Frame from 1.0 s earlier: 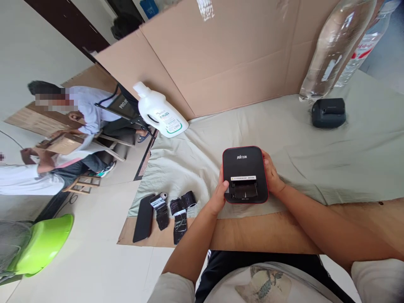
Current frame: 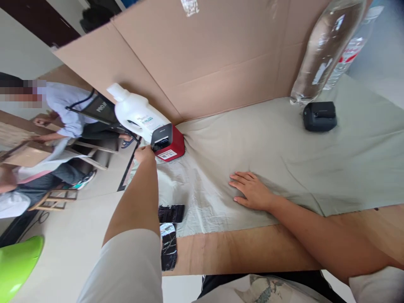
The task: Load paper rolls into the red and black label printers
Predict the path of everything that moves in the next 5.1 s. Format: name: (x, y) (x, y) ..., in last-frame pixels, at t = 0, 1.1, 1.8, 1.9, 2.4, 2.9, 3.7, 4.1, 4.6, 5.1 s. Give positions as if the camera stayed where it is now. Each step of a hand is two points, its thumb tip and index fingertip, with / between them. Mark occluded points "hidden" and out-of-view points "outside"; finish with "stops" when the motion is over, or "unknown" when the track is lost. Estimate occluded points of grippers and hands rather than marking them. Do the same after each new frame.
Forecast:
small black label printer: (319, 117) (317, 112) (227, 182) (232, 183) (239, 184) (239, 185) (244, 191) (243, 192) (246, 189) (245, 188)
white paper roll with short dark tail: hidden hidden hidden hidden hidden hidden (243, 183) (243, 183) (232, 187) (221, 191)
left hand: (153, 143)/(149, 143) (245, 186)/(248, 178) (224, 173)/(220, 163) (225, 174)/(223, 162) (231, 183)/(230, 162) (232, 186)/(232, 164) (234, 188)/(241, 170) (227, 177)/(234, 174) (250, 178)/(250, 182) (223, 196)/(224, 186)
right hand: (234, 199)/(228, 185) (302, 121)/(326, 105) (229, 194)/(236, 163) (238, 180)/(244, 159) (241, 183)/(242, 164) (242, 191)/(242, 162) (255, 165)/(259, 173) (251, 167)/(255, 173) stops

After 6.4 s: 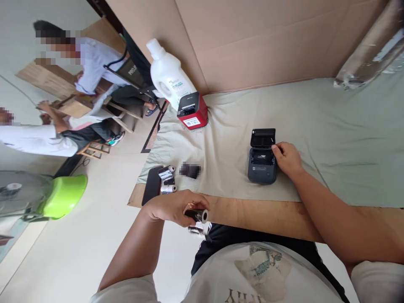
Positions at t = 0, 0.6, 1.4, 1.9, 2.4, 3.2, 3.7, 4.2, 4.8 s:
small black label printer: (262, 162) (262, 163) (264, 162) (265, 162) (263, 163) (260, 159) (304, 122) (351, 99) (359, 105)
paper roll with long black printed tail: (198, 215) (264, 156) (264, 156) hidden hidden hidden hidden hidden hidden
left hand: (194, 224)/(207, 213) (262, 159)/(267, 153) (266, 155)/(265, 154) (243, 141)/(249, 135) (257, 154)/(256, 145) (230, 145)/(240, 146) (268, 176)/(270, 160) (270, 177)/(271, 159) (215, 117)/(198, 109)
right hand: (273, 145)/(273, 151) (272, 145)/(271, 151) (273, 144)/(271, 150) (291, 137)/(274, 145) (263, 158)/(262, 144) (240, 175)/(249, 149) (297, 132)/(313, 107) (332, 111)/(353, 93) (269, 143)/(274, 133)

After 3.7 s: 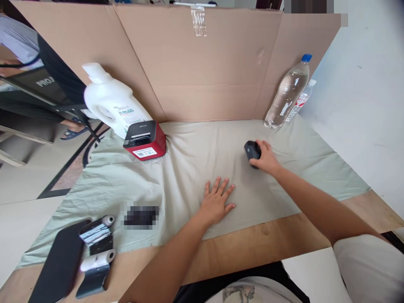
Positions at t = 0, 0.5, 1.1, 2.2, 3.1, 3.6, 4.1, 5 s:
red label printer with black lid: (145, 141) (145, 141) (144, 139) (210, 168) (217, 175) (217, 175) (217, 180) (218, 176)
small black label printer: (252, 152) (275, 136) (280, 140) stops
paper roll with black streaked tail: hidden hidden hidden hidden hidden (219, 173) (219, 172) (123, 207)
left hand: (233, 203)/(233, 186) (236, 204)/(234, 186) (176, 149)/(155, 141) (221, 179)/(197, 157) (204, 183)/(197, 162) (203, 180)/(201, 165) (225, 174)/(221, 172) (132, 215)/(132, 205)
right hand: (250, 160)/(256, 141) (267, 143)/(275, 132) (230, 170)/(232, 160) (232, 170)/(232, 162) (224, 180)/(234, 156) unknown

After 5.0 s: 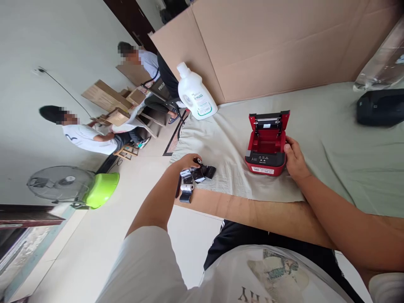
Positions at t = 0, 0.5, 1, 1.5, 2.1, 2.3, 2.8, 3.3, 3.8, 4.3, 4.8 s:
paper roll with black and white printed tail: (186, 173) (187, 171) (202, 167) (265, 144) (265, 146) (265, 146) (265, 146) hidden hidden hidden hidden
left hand: (201, 167)/(201, 162) (188, 175)/(189, 170) (203, 176)/(208, 171) (266, 150)/(267, 149) (254, 134)/(255, 134) (241, 141)/(247, 137) (232, 135)/(243, 132) (233, 133)/(251, 130) (241, 150)/(253, 144) unknown
right hand: (287, 145)/(283, 136) (286, 145)/(283, 135) (286, 144)/(282, 136) (287, 143)/(282, 136) (288, 144)/(281, 137) (287, 145)/(279, 138) (285, 145)/(277, 137) (281, 155)/(289, 133) (264, 164)/(271, 146) (271, 162)/(273, 144) (284, 150)/(278, 140)

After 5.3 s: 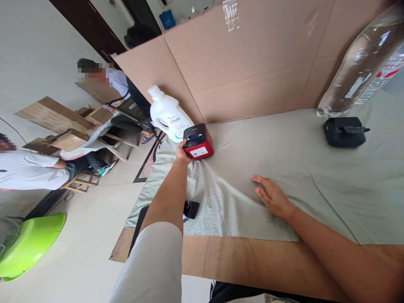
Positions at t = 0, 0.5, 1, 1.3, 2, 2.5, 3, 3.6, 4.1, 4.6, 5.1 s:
small black label printer: (345, 132) (345, 132) (345, 132) (345, 132) (298, 149) (255, 183) (264, 186) (264, 186) (265, 188) (261, 191) (266, 198)
left hand: (188, 139)/(191, 139) (180, 142)/(178, 140) (248, 185)/(250, 173) (248, 188)/(249, 174) (250, 185)/(249, 175) (248, 179)/(249, 171) (253, 182)/(258, 173) (254, 181)/(257, 172) (254, 183)/(256, 174) (249, 181)/(250, 172) (263, 189)/(256, 179)
right hand: (256, 188)/(250, 177) (252, 191)/(248, 182) (252, 222)/(248, 201) (284, 173)/(286, 162) (295, 157)/(307, 137) (258, 189)/(264, 171) (261, 188)/(269, 167) (263, 193)/(271, 164) (270, 184)/(271, 163) (270, 187)/(269, 168) (280, 173)/(283, 186)

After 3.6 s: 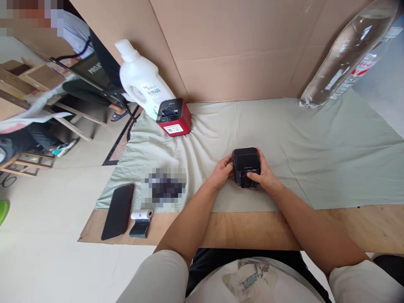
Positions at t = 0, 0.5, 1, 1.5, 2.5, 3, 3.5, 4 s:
small black label printer: (246, 167) (248, 168) (244, 171) (248, 177) stops
paper roll with long black printed tail: hidden hidden hidden (249, 173) (251, 171) (178, 201) (174, 205) (174, 205)
black printed paper roll: (176, 189) (176, 189) (176, 189) (176, 189) (176, 189) (176, 189) (174, 178) (229, 182)
left hand: (238, 161)/(241, 154) (237, 164)/(240, 156) (233, 162)/(234, 153) (245, 168)/(240, 160) (249, 175)/(249, 168) (180, 204)/(182, 196) (175, 188)/(176, 179) (223, 184)/(229, 179)
right hand: (246, 172)/(254, 147) (252, 164)/(255, 146) (252, 166)/(252, 150) (262, 154)/(263, 167) (256, 156)/(258, 164) stops

